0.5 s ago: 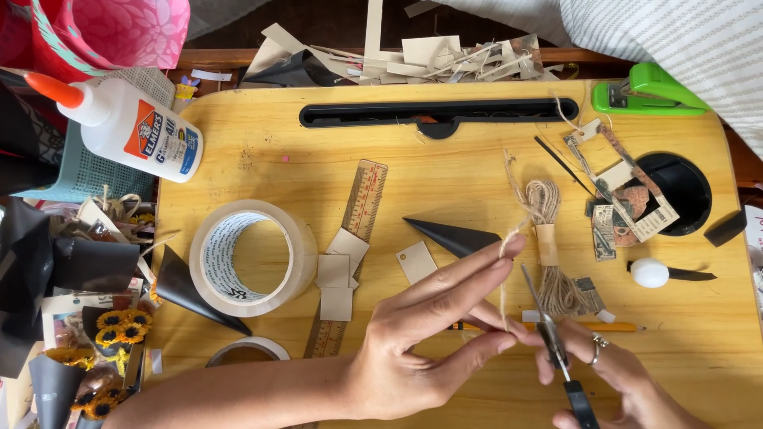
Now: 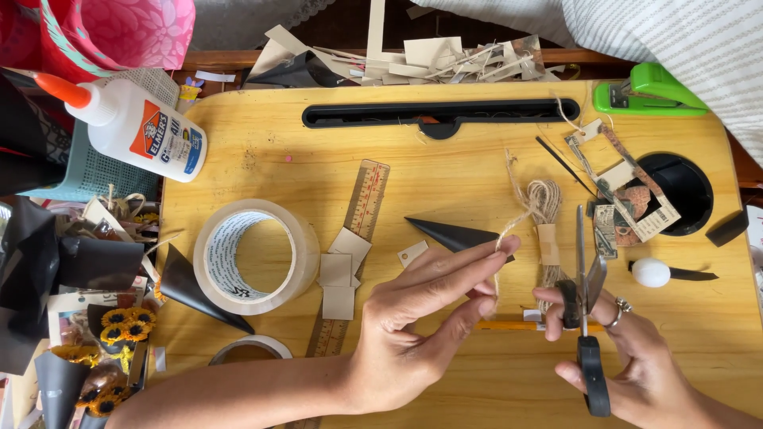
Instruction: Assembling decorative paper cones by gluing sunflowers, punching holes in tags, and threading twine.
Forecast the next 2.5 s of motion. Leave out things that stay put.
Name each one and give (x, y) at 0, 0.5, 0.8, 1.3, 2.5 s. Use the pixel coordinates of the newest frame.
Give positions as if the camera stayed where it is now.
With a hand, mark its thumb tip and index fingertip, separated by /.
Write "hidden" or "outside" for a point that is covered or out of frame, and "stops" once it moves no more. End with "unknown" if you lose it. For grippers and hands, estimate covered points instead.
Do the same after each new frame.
black-handled scissors: (584, 312) (582, 315) (568, 318) (578, 324) (549, 331)
short piece of jute twine: (497, 251) (488, 259) (487, 263) (480, 259) (484, 266)
left hand: (491, 303)/(501, 255) (506, 320)/(495, 251) (501, 320)/(493, 261) (502, 334)/(484, 259) (501, 329)/(486, 274)
right hand: (558, 368)/(545, 289) (557, 370)/(544, 292) (541, 363)/(531, 297) (547, 365)/(537, 301) (534, 370)/(543, 295)

